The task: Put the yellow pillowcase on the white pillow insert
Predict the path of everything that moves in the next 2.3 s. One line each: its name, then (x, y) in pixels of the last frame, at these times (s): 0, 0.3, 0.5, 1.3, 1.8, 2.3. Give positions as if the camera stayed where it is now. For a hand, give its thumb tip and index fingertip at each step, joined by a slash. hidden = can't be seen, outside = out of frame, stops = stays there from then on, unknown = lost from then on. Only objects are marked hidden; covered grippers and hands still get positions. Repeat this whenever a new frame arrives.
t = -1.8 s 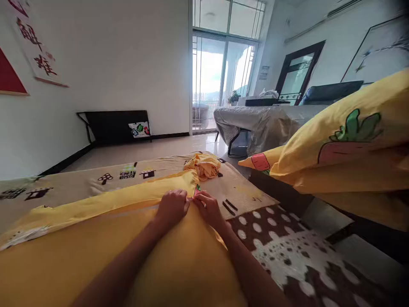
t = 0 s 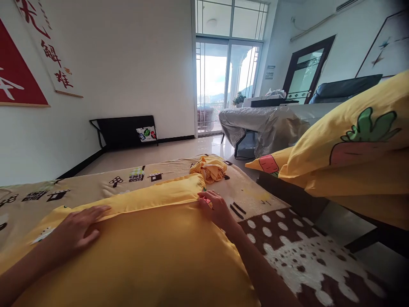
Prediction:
pillow in yellow pillowcase: (144, 252) (134, 257) (137, 257) (123, 260) stops
left hand: (99, 226)/(111, 211) (72, 228)/(81, 225) (58, 231)/(70, 228) (22, 241)/(20, 250) (30, 244)/(31, 251) unknown
right hand: (200, 199)/(197, 198) (199, 202)/(195, 201) (199, 201)/(197, 202) (200, 197)/(201, 198) (199, 199)/(201, 198) (180, 179)/(183, 180)

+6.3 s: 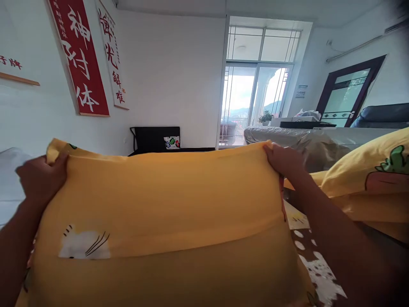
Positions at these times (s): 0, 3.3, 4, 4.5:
pillow in yellow pillowcase: (163, 230) (180, 231) (179, 234) (182, 234)
right hand: (265, 147)/(273, 151) (252, 225)/(251, 220) (181, 209)/(177, 201) (209, 203)/(206, 192)

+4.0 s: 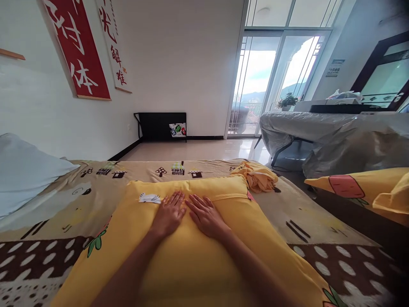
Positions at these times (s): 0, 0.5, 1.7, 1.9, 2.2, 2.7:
pillow in yellow pillowcase: (189, 239) (192, 239) (190, 220) (186, 228) (186, 229) (190, 221)
left hand: (184, 208)/(184, 195) (183, 208)/(184, 195) (171, 183)/(171, 186) unknown
right hand: (191, 212)/(185, 201) (225, 204)/(220, 191) (200, 182)/(202, 187) (218, 182)/(218, 186) (227, 185)/(226, 185) unknown

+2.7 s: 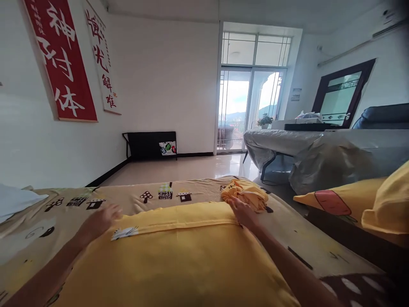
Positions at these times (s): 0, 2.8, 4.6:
pillow in yellow pillowcase: (178, 260) (179, 283) (182, 305)
left hand: (120, 214)/(121, 208) (96, 223)/(100, 218) outside

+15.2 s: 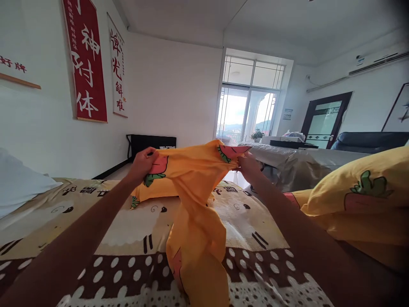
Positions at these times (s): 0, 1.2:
loose yellow carrot-print pillowcase: (195, 209) (181, 229)
left hand: (160, 152)/(158, 155) (146, 213)/(148, 192)
right hand: (233, 156)/(231, 151) (179, 177)/(183, 180)

